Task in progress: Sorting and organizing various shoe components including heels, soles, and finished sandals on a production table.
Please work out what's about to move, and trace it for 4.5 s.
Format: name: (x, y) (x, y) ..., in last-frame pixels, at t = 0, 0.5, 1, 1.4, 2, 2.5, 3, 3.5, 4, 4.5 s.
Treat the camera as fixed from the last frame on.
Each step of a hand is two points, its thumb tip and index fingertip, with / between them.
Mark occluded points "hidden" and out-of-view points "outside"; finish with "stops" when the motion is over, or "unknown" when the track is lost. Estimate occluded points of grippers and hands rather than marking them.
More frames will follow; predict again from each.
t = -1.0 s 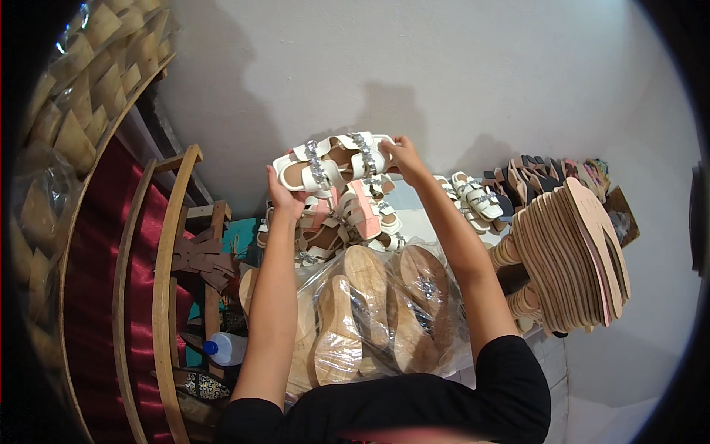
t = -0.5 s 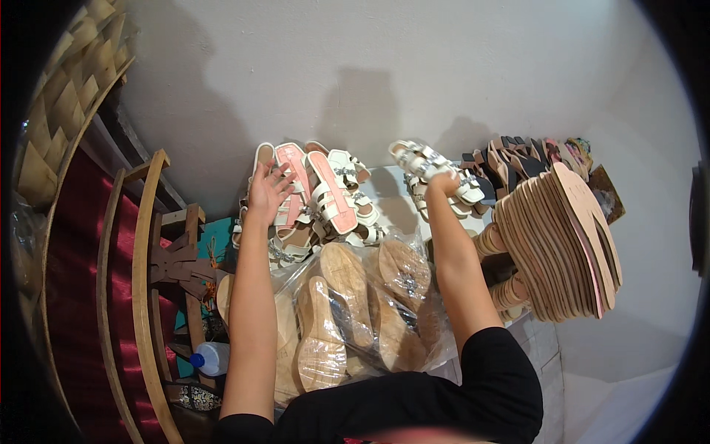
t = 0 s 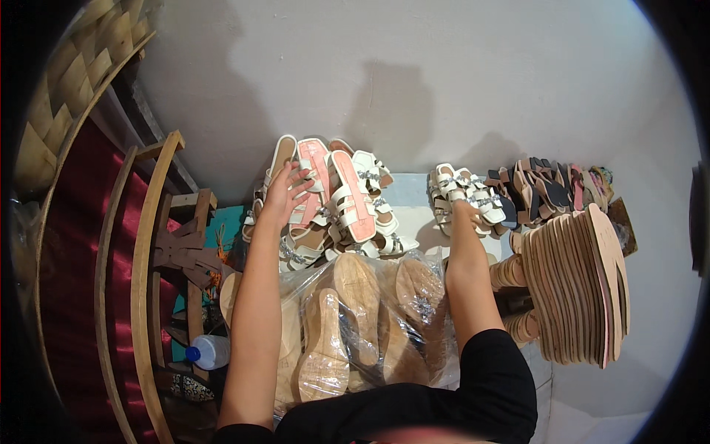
white sandal with pink insole: (312, 181) (312, 181) (312, 181) (306, 182) (303, 213) stops
white rhinestone sandal with tan insole: hidden hidden hidden hidden (299, 161) (308, 160) (300, 161) (323, 158) (423, 169) (428, 189)
white rhinestone sandal with tan insole: hidden hidden hidden hidden (400, 150) (380, 194) (329, 165) (331, 151) (428, 166) (431, 184)
left hand: (293, 161)/(303, 164) (299, 167)/(305, 172) (303, 172)/(308, 176) (312, 173)/(310, 176) (258, 156)/(283, 146) (270, 155)/(295, 144) (280, 153)/(302, 149) (297, 145)/(335, 143) (335, 158)/(346, 164) (324, 167)/(329, 172)
right hand: (473, 208)/(483, 214) (362, 179)/(389, 161) (345, 200)/(374, 173) (354, 182)/(372, 158) (390, 131)/(371, 142) (363, 173)/(356, 173) (353, 128)/(357, 136) (364, 195)/(373, 136) (431, 189)/(449, 166) (424, 205)/(454, 189)

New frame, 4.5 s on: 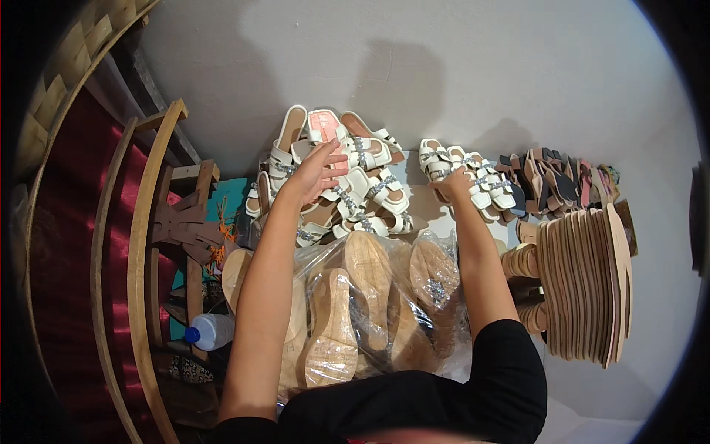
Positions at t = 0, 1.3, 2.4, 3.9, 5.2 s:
white rhinestone sandal with tan insole: (437, 169) (431, 191) stops
white rhinestone sandal with tan insole: (440, 164) (433, 185) stops
white rhinestone sandal with tan insole: (385, 189) (381, 171) (448, 154) (439, 163) (436, 170)
left hand: (336, 140)/(339, 146) (319, 143)/(320, 150) (323, 141)/(328, 149) (327, 147)/(326, 155) (327, 150)/(324, 158)
right hand: (433, 185)/(464, 171) (386, 187)/(401, 166) (443, 180)/(476, 162) (430, 185)/(459, 170) (460, 191)/(482, 179)

